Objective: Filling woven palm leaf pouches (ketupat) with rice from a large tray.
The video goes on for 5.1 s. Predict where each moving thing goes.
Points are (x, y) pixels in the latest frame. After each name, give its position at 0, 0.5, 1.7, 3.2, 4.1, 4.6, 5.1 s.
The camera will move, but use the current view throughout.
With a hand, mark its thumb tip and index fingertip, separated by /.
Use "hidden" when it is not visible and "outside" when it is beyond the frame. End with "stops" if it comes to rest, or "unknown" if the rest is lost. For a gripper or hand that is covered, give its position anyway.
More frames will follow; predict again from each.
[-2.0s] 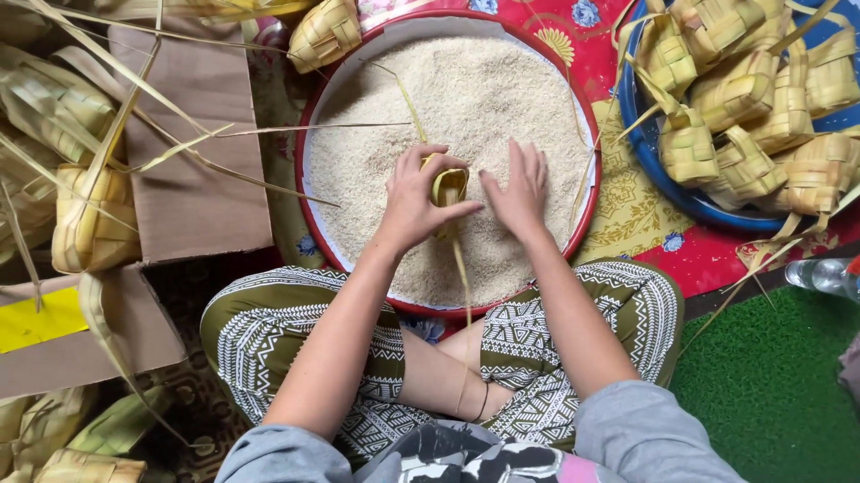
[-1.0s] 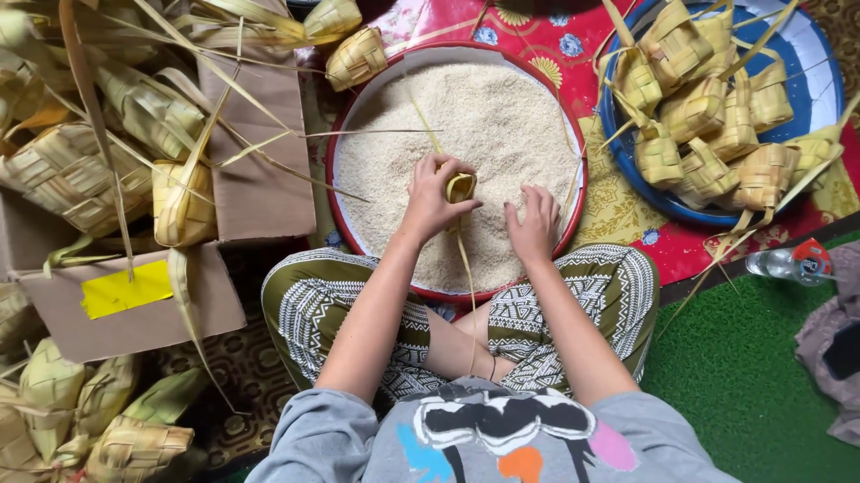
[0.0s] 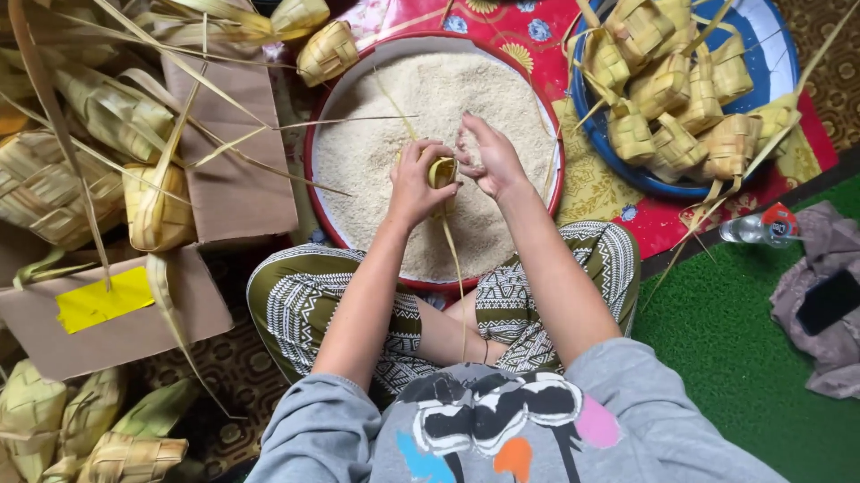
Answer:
right hand: (464, 111)/(464, 132) (463, 202)/(459, 167) (473, 139)/(467, 156) (478, 101)/(468, 121) (481, 107)/(467, 125) (461, 181)/(463, 178) (466, 99)/(457, 121)

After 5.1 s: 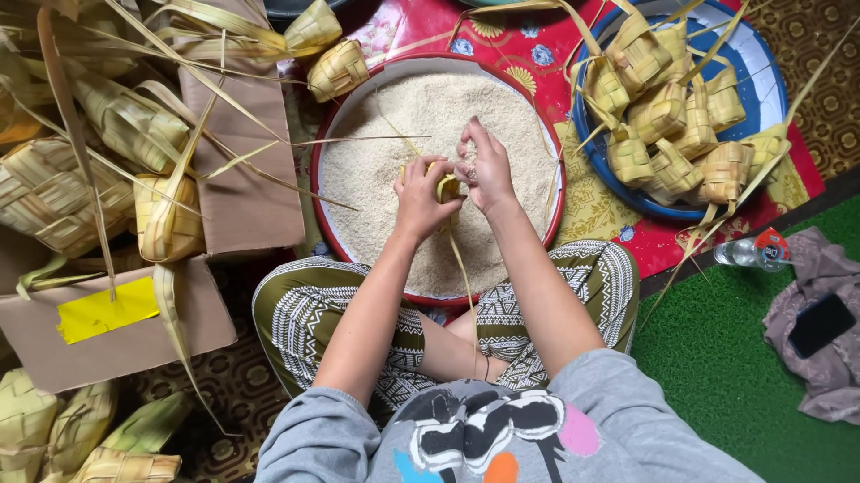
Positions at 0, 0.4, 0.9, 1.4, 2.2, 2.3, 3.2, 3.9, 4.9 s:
right hand: (475, 118)/(466, 139) (462, 217)/(466, 190) (479, 146)/(471, 163) (477, 167)/(490, 148) (470, 140)/(467, 151) (468, 150)/(474, 142) (474, 128)/(463, 146) (469, 177)/(467, 185) (409, 131)/(401, 118)

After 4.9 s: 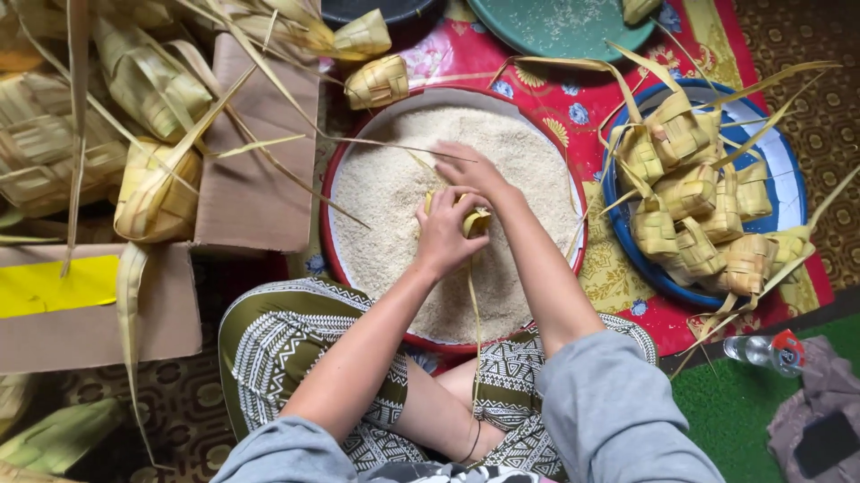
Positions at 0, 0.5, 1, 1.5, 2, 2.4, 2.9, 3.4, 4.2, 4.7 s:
right hand: (440, 163)/(433, 148) (505, 200)/(499, 199) (494, 213)/(490, 221) (523, 152)/(511, 173) (485, 231)/(489, 227) (533, 158)/(519, 181) (491, 218)/(494, 209) (538, 180)/(521, 200) (495, 234)/(497, 224) (529, 144)/(509, 172)

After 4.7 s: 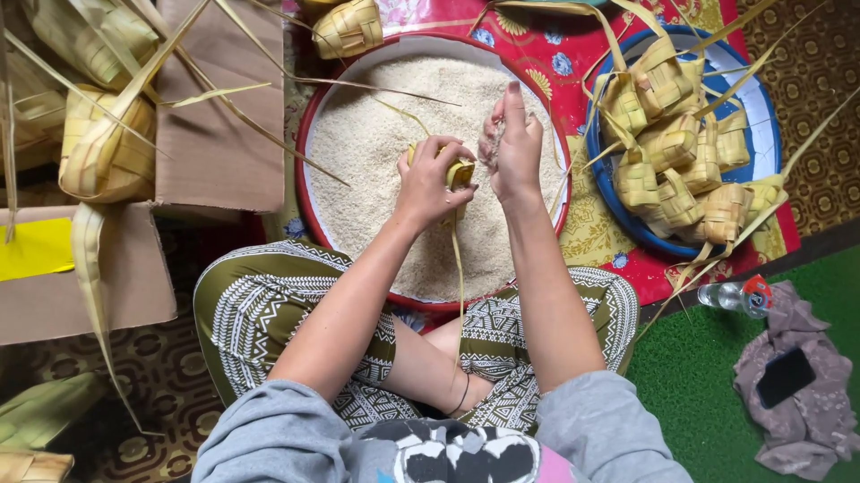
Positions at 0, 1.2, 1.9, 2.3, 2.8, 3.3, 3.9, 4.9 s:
right hand: (515, 86)/(494, 118) (492, 109)/(483, 131) (459, 198)/(466, 183) (511, 115)/(499, 146) (487, 161)/(501, 151) (486, 168)/(484, 175) (474, 143)/(475, 128) (482, 98)/(483, 119)

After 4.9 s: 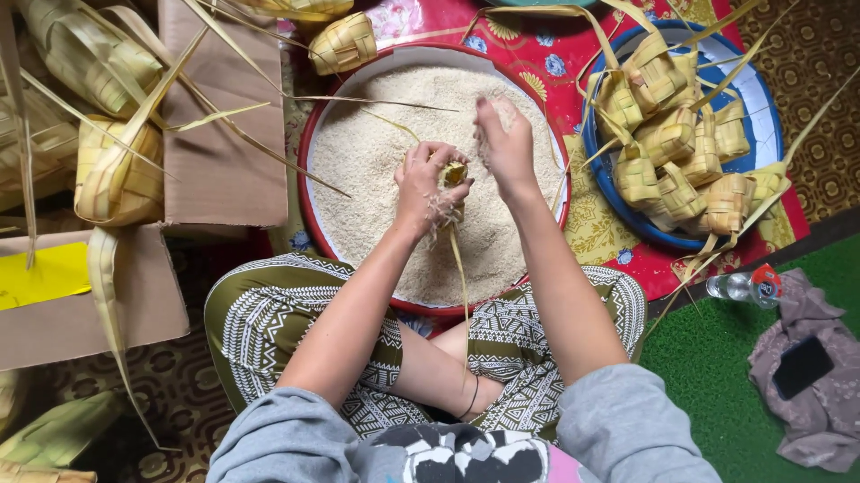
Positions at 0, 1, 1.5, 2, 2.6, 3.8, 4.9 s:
left hand: (472, 184)/(465, 163) (470, 186)/(466, 165) (455, 143)/(454, 143) (452, 140)/(456, 132) (465, 175)/(448, 141) (462, 158)/(451, 129) (468, 179)/(464, 168)
right hand: (476, 106)/(478, 125) (480, 116)/(481, 137) (483, 176)/(477, 182) (476, 181)/(479, 186) (488, 191)/(503, 171) (465, 184)/(463, 176) (494, 89)/(484, 116)

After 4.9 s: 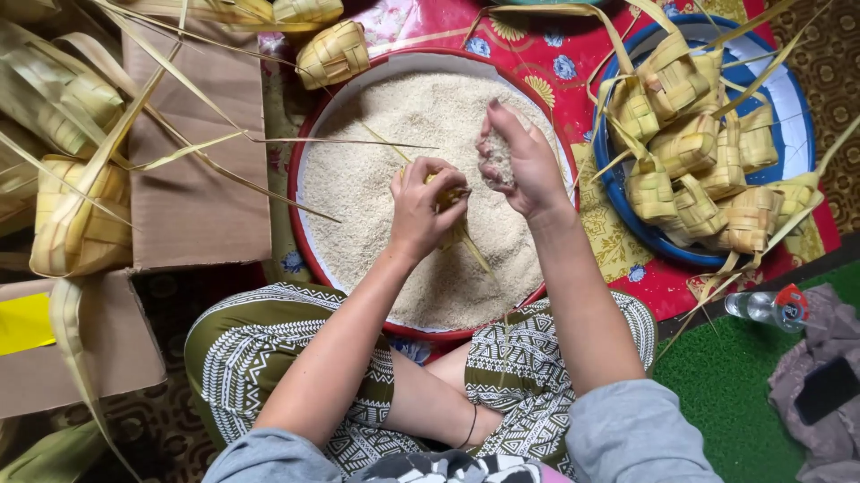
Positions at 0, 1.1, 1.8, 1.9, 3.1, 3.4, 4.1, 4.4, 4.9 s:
right hand: (495, 107)/(485, 136) (485, 130)/(477, 153) (488, 191)/(492, 183) (497, 167)/(491, 178) (476, 206)/(482, 182) (494, 168)/(494, 177) (476, 234)/(484, 202) (482, 176)/(494, 178) (489, 140)/(493, 148)

